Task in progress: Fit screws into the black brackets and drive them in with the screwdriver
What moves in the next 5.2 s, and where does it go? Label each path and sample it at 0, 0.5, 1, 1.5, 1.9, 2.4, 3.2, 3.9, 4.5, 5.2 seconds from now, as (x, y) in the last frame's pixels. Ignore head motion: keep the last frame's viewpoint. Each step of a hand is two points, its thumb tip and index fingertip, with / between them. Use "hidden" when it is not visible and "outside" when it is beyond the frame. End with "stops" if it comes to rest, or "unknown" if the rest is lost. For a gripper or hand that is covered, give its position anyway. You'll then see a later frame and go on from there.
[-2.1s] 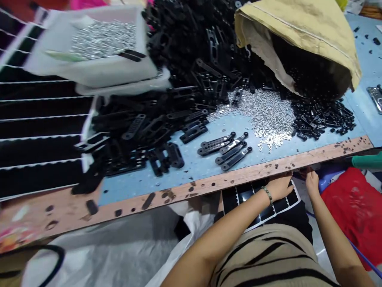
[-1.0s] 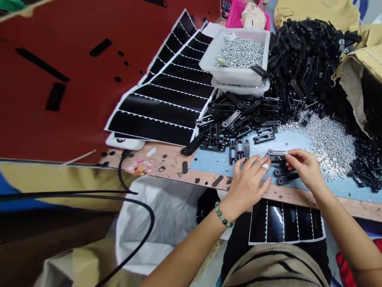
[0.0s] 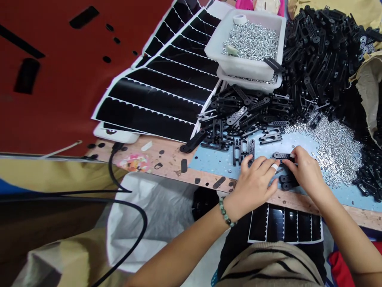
bunch of black brackets: (286, 170) (289, 171) (290, 175) (292, 171) (289, 174) (292, 169) (271, 187) hidden hidden hidden
black plastic bracket: hidden hidden hidden hidden hidden hidden hidden (273, 161) (305, 162) (316, 175)
left hand: (276, 178)/(282, 165) (274, 171)/(275, 150) (277, 173)/(283, 160) (285, 167)/(289, 156) (284, 166)/(289, 158) (292, 186)/(289, 154) (278, 213)/(270, 176) (284, 161)/(283, 153) (314, 166)/(310, 165) (324, 181)/(311, 181)
right hand: (287, 159)/(290, 158) (295, 160)/(292, 157) (290, 154)/(289, 157) (303, 156)/(300, 154) (296, 159)/(288, 157) (302, 163)/(302, 154) (317, 167)/(312, 160) (289, 178)/(286, 169) (369, 157)/(364, 152) (330, 177)/(322, 172)

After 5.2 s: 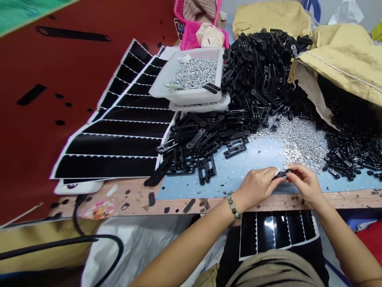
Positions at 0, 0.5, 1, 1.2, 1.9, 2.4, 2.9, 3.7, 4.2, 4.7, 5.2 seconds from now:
black plastic bracket: (279, 175) (268, 153) (268, 155) (263, 152) (269, 160) (267, 163) (265, 176) (263, 173) stops
black plastic bracket: hidden hidden hidden hidden hidden hidden (272, 125) (282, 132) (274, 139) (280, 143) (263, 138)
left hand: (284, 179)/(277, 182) (273, 155)/(273, 155) (269, 157)/(271, 157) (267, 156)/(271, 152) (269, 162)/(272, 161) (267, 164)/(272, 162) (265, 183)/(270, 163) (283, 142)/(280, 143) (279, 150)/(280, 145) (285, 154)/(276, 151) (267, 143)/(266, 146)
right hand: (287, 173)/(284, 170) (292, 171)/(296, 157) (282, 157)/(283, 160) (285, 157)/(281, 152) (276, 164)/(272, 162) (274, 169)/(271, 167) (270, 130)/(273, 122) (326, 134)/(323, 132) (286, 142)/(278, 140) (286, 140)/(280, 138) (275, 156)/(279, 154)

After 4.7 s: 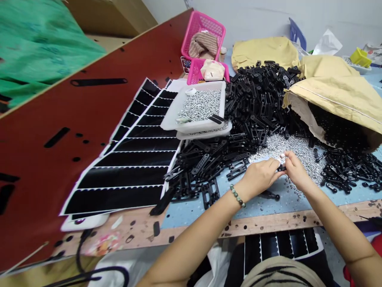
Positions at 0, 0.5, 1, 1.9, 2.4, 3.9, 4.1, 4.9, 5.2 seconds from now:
black plastic bracket: (281, 167) (266, 162) (274, 173) (272, 187) stops
black plastic bracket: hidden hidden hidden (278, 154) (277, 164) (271, 165) (280, 168) (274, 171) (269, 179)
left hand: (285, 174)/(277, 170) (268, 163)/(268, 166) (275, 173)/(276, 177) (277, 161)/(277, 160) (282, 170)/(279, 169) (269, 167)/(272, 166) (276, 169)/(279, 169) (274, 170)/(277, 171) (270, 181)/(271, 179)
right hand: (285, 160)/(280, 158) (276, 174)/(280, 172) (282, 178)/(279, 178) (313, 150)/(311, 147) (284, 165)/(281, 161) (282, 170)/(279, 163) (288, 173)/(287, 165) (281, 175)/(277, 174) (273, 158)/(269, 151)

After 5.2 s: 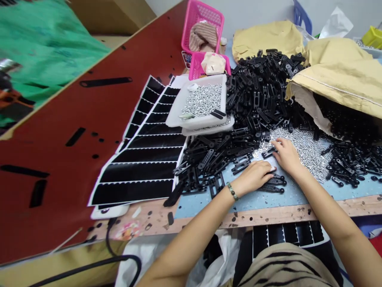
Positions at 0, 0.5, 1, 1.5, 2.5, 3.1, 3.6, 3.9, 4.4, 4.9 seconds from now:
black plastic bracket: (270, 151) (284, 151) (284, 158) (280, 159) (282, 166) (272, 174) stops
black plastic bracket: hidden hidden hidden hidden hidden (295, 128) (275, 140) (285, 152) (283, 155) (272, 152)
left hand: (274, 174)/(276, 173) (286, 153)/(284, 158) (293, 162)/(286, 163) (280, 161)/(276, 164) (282, 163)/(283, 165) (272, 163)/(274, 159) (280, 144)/(279, 143) (287, 156)/(287, 156) (286, 159)/(280, 161) (275, 154)/(277, 154)
right hand: (277, 152)/(273, 145) (331, 151)/(326, 150) (291, 156)/(290, 153) (287, 160)/(284, 155) (288, 169)/(284, 166) (293, 132)/(293, 126) (336, 142)/(329, 143) (306, 148)/(304, 144) (289, 152)/(288, 151) (283, 159)/(285, 157)

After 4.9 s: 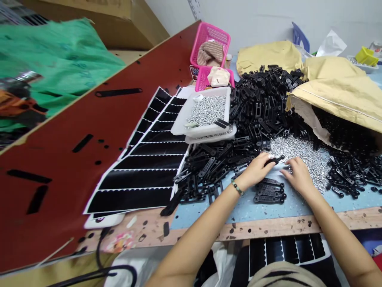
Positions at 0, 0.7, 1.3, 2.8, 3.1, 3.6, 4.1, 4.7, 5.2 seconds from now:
black plastic bracket: (273, 161) (278, 177) (276, 177) (271, 173) stops
left hand: (275, 162)/(277, 163) (277, 174)/(280, 176) (295, 157)/(299, 152) (279, 179)/(281, 180) (279, 179)/(279, 180) (279, 181)/(278, 183) (288, 161)/(288, 165) (271, 193)/(272, 195) (274, 201)/(277, 204)
right hand: (283, 168)/(285, 165) (284, 179)/(280, 178) (311, 159)/(312, 157) (301, 159)/(299, 159) (302, 159)/(300, 160) (297, 161)/(294, 162) (296, 174)/(292, 174) (277, 192)/(275, 194) (294, 166)/(292, 170)

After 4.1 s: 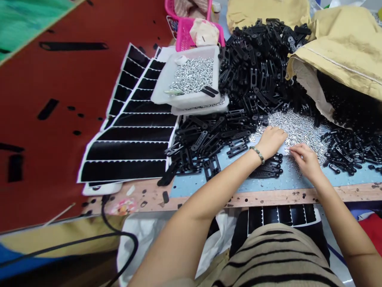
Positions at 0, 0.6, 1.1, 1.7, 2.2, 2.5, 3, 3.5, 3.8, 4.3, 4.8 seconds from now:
green electric screwdriver: hidden hidden hidden hidden outside outside (370, 180) (308, 151) (293, 144) (278, 168) (273, 172)
left hand: (284, 138)/(284, 142) (264, 169)/(265, 170) (267, 176)/(271, 179) (268, 176)/(270, 179) (273, 181)/(273, 158) (271, 177)/(273, 146) (269, 176)/(270, 151) stops
right hand: (292, 151)/(287, 151) (271, 167)/(268, 170) (290, 143)/(288, 147) (275, 171)/(272, 174) unknown

